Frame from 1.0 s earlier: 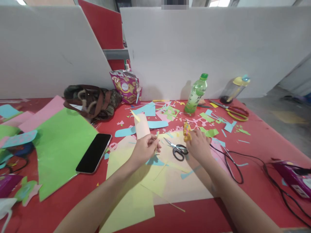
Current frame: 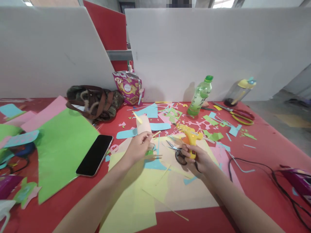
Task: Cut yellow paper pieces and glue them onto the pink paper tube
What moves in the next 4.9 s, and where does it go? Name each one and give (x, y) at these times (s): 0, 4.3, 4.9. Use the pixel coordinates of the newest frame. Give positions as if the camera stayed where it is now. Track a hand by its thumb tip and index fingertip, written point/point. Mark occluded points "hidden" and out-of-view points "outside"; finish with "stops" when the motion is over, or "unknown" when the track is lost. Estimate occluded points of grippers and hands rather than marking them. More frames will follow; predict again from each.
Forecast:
yellow hot glue gun: (191, 137) (183, 149) (187, 143)
left hand: (154, 135)/(155, 138) (158, 137)/(154, 145) (156, 137)/(155, 146)
right hand: (187, 145)/(189, 150) (177, 156)/(180, 156) unknown

